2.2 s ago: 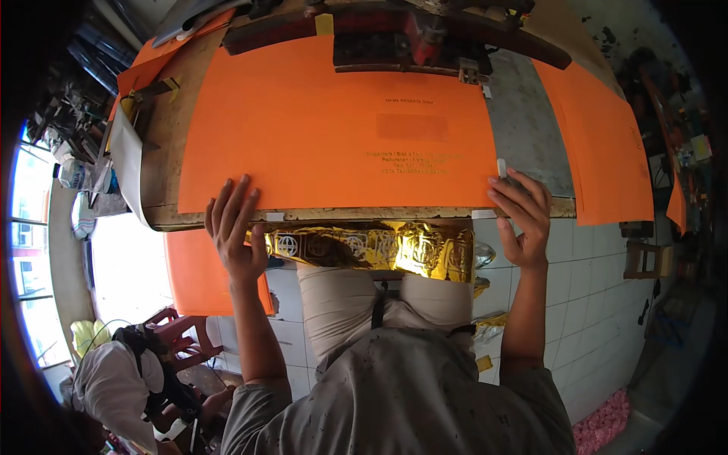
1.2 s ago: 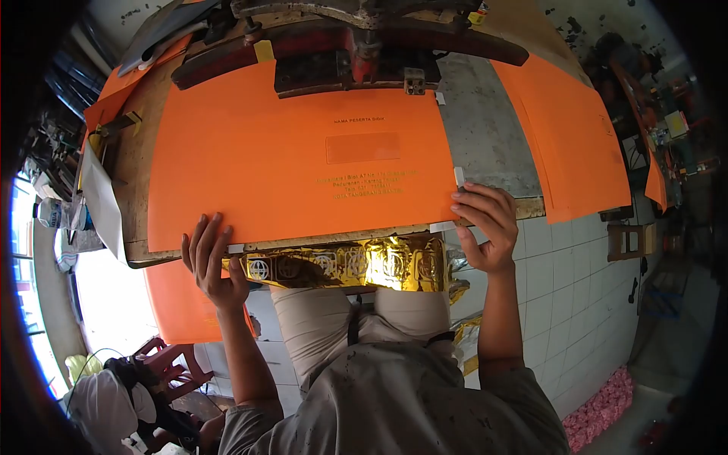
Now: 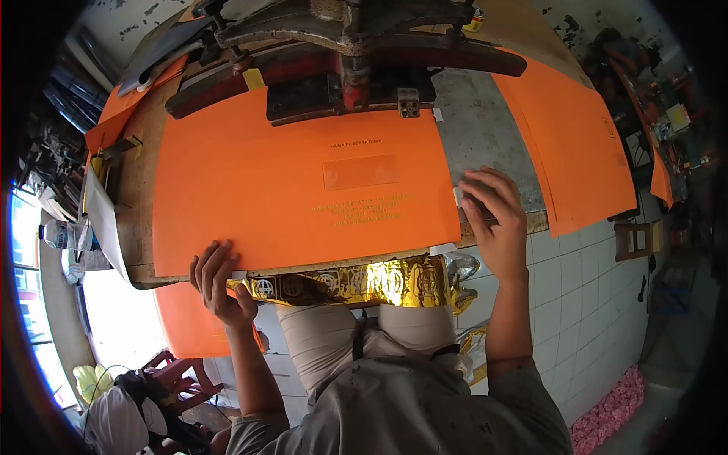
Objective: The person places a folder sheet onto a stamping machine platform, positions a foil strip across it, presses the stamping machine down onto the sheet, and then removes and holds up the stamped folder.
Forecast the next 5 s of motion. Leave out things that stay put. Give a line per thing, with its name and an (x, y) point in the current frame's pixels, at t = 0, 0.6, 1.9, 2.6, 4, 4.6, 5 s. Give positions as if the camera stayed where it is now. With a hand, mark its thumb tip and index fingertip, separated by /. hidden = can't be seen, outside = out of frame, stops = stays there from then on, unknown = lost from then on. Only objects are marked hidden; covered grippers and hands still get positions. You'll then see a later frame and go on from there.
orange folder sheet: (301, 184) (297, 182) (279, 178) (279, 178) (279, 178) (286, 174) (292, 170)
gold foil strip: (339, 284) (339, 284) (339, 284) (302, 293) (344, 336) stops
left hand: (238, 279)/(234, 256) (237, 278)/(232, 256) (160, 318)/(164, 306) (208, 303)/(202, 299) (174, 326)/(153, 320) (223, 261)/(221, 233) (225, 259)/(226, 238)
right hand: (465, 203)/(466, 187) (458, 207)/(457, 183) (479, 286)/(476, 284) (419, 368)/(416, 357) (459, 283)/(467, 264) (457, 228)/(452, 214) (460, 229)/(453, 215)

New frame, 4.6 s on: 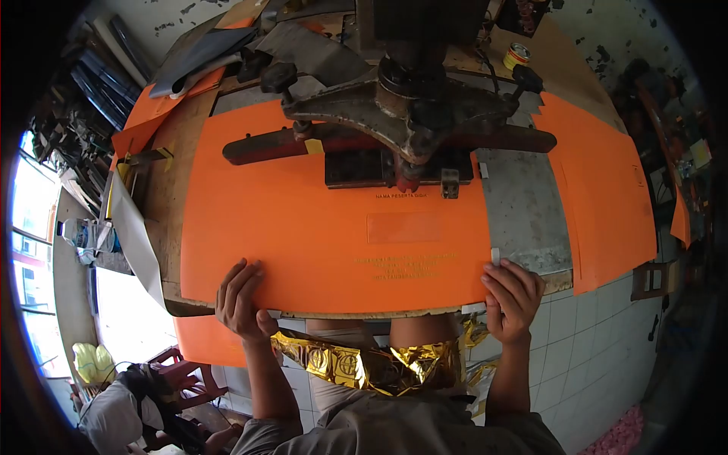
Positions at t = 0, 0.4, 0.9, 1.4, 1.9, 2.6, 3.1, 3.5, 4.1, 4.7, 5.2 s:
gold foil strip: (358, 364) (358, 364) (358, 364) (358, 364) (358, 364) (327, 346) (294, 388) (350, 325) (353, 256) (366, 211) (366, 163)
left hand: (262, 307)/(258, 273) (264, 304)/(262, 276) (263, 300)/(262, 276) (263, 302)/(262, 276) (251, 313)/(247, 283) (231, 312)/(220, 307) (164, 375)/(144, 367) (224, 344)/(193, 318) (177, 230)/(165, 205) (203, 223)/(202, 196) (207, 194)/(211, 166)
right hand: (491, 291)/(487, 276) (492, 290)/(487, 276) (492, 289)/(486, 277) (492, 288)/(487, 276) (499, 300)/(493, 284) (381, 364)/(383, 346) (430, 428)/(436, 418) (580, 365)/(580, 361) (600, 305)/(601, 311) (615, 218)/(623, 216) (596, 154)/(605, 158)

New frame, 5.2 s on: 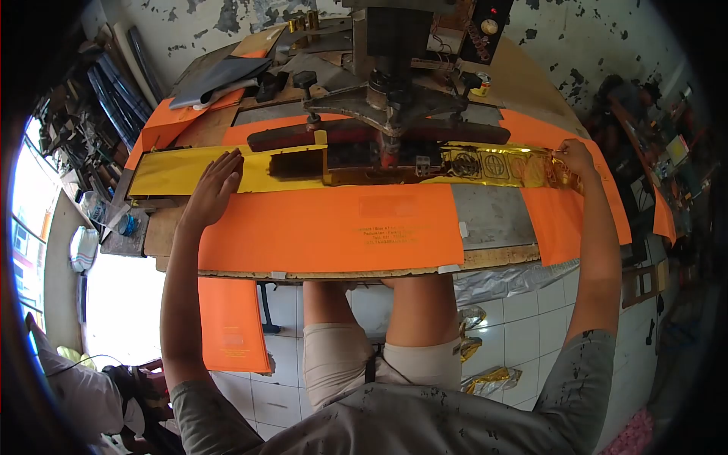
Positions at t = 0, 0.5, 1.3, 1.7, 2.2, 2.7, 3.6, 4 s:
gold foil strip: (358, 166) (355, 167) (347, 173) (344, 176) (337, 169) stops
right hand: (553, 152)/(562, 155) (550, 147)/(558, 150) (547, 149)/(553, 150) (546, 148)/(554, 150) (551, 141)/(559, 137) (505, 212)/(511, 202) (501, 221)/(504, 215) (496, 220)/(500, 208)

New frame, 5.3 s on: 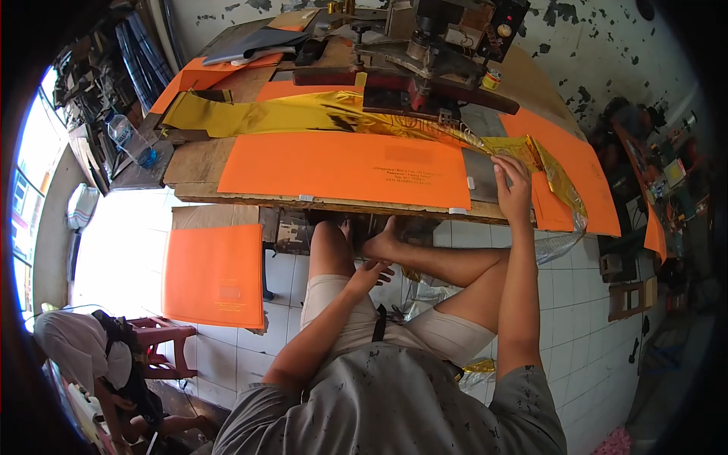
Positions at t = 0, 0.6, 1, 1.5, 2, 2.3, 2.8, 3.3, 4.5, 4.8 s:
gold foil strip: (353, 117) (363, 147) (377, 198) (358, 208) (352, 204) (357, 208) (294, 270) (274, 292) (203, 150) (203, 150)
left hand: (387, 262)/(392, 264) (446, 257)/(449, 226) (436, 258)/(440, 232) (425, 270)/(435, 248) (423, 269)/(435, 254) (423, 277)/(432, 255) (275, 295)/(299, 260) (168, 279)/(179, 261) (252, 168)/(229, 156) (244, 165)/(226, 150)
right hand: (497, 167)/(493, 160) (519, 224)/(517, 216) (487, 298)/(489, 285) (463, 303)/(466, 289) (474, 278)/(486, 261) (465, 277)/(472, 256) (473, 247)/(486, 227) (478, 234)/(504, 215) (459, 178)/(477, 167) (448, 176)/(467, 165)

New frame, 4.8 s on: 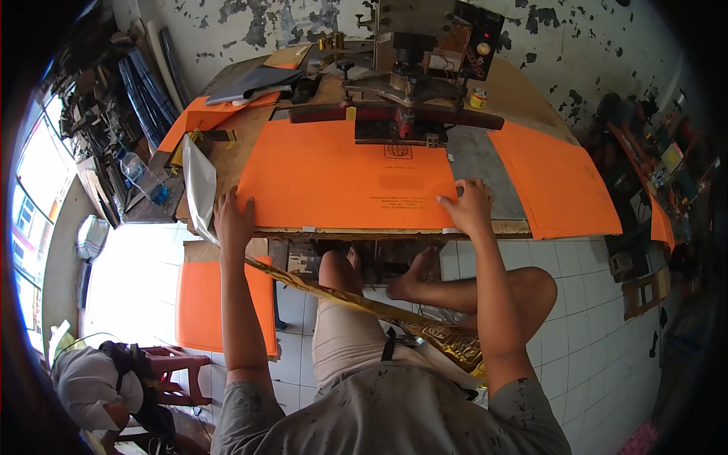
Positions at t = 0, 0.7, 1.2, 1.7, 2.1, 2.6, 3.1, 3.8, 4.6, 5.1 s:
orange folder sheet: (347, 176) (346, 232) (351, 263) (356, 265) (358, 265) (362, 262) (364, 261) (360, 259) (363, 254) (357, 239)
left hand: (251, 201)/(234, 187) (214, 259)/(202, 223) (228, 299)/(220, 273) (234, 295)/(219, 269) (235, 299)/(220, 272) (237, 297)/(219, 273) (236, 297)/(220, 274) (239, 297)/(222, 273) (239, 294)/(221, 268) (235, 263)/(218, 239)
right hand: (440, 198)/(458, 186) (469, 261)/(469, 236) (457, 266)/(459, 240) (460, 270)/(465, 238) (463, 274)/(469, 242) (466, 275)/(474, 240) (469, 277)/(478, 240) (464, 272)/(470, 240) (465, 271)/(473, 236) (454, 258)/(459, 229)

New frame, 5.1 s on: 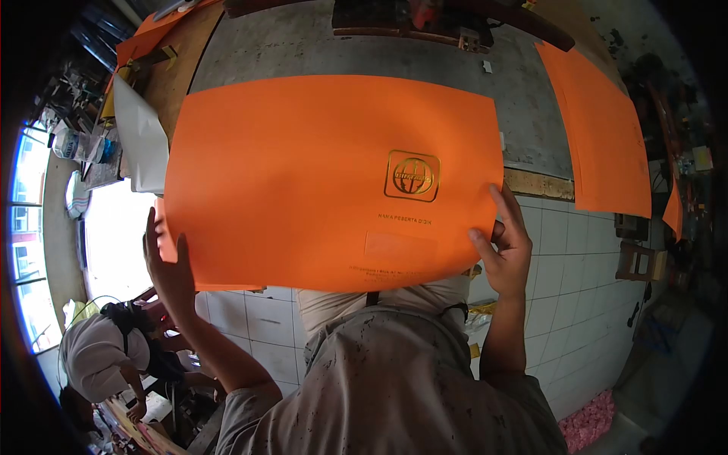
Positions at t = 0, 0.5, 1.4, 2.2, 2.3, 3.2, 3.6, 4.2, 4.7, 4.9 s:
orange folder sheet: (336, 184) (339, 177) (333, 154) (339, 147) (342, 145) (375, 151) (353, 145) (283, 156) stops
orange folder sheet: (598, 132) (598, 132) (598, 132) (598, 132) (598, 132) (634, 160) (522, 182) (493, 157) (482, 161) (479, 162)
left hand: (180, 235)/(154, 210) (378, 209)/(376, 160) (374, 211)/(377, 164) (373, 210)/(378, 162) (375, 213)/(378, 163) (386, 211)/(382, 165) (420, 232)/(390, 173) (380, 175)/(368, 152) stops
right hand: (476, 229)/(492, 187) (484, 227)/(498, 188) (406, 228)/(415, 177) (416, 233)/(428, 184) (435, 232)/(448, 190) (606, 238)/(613, 223) (409, 288)/(409, 271) (412, 283)/(418, 258) (589, 221)/(613, 225) (589, 218)/(587, 214)

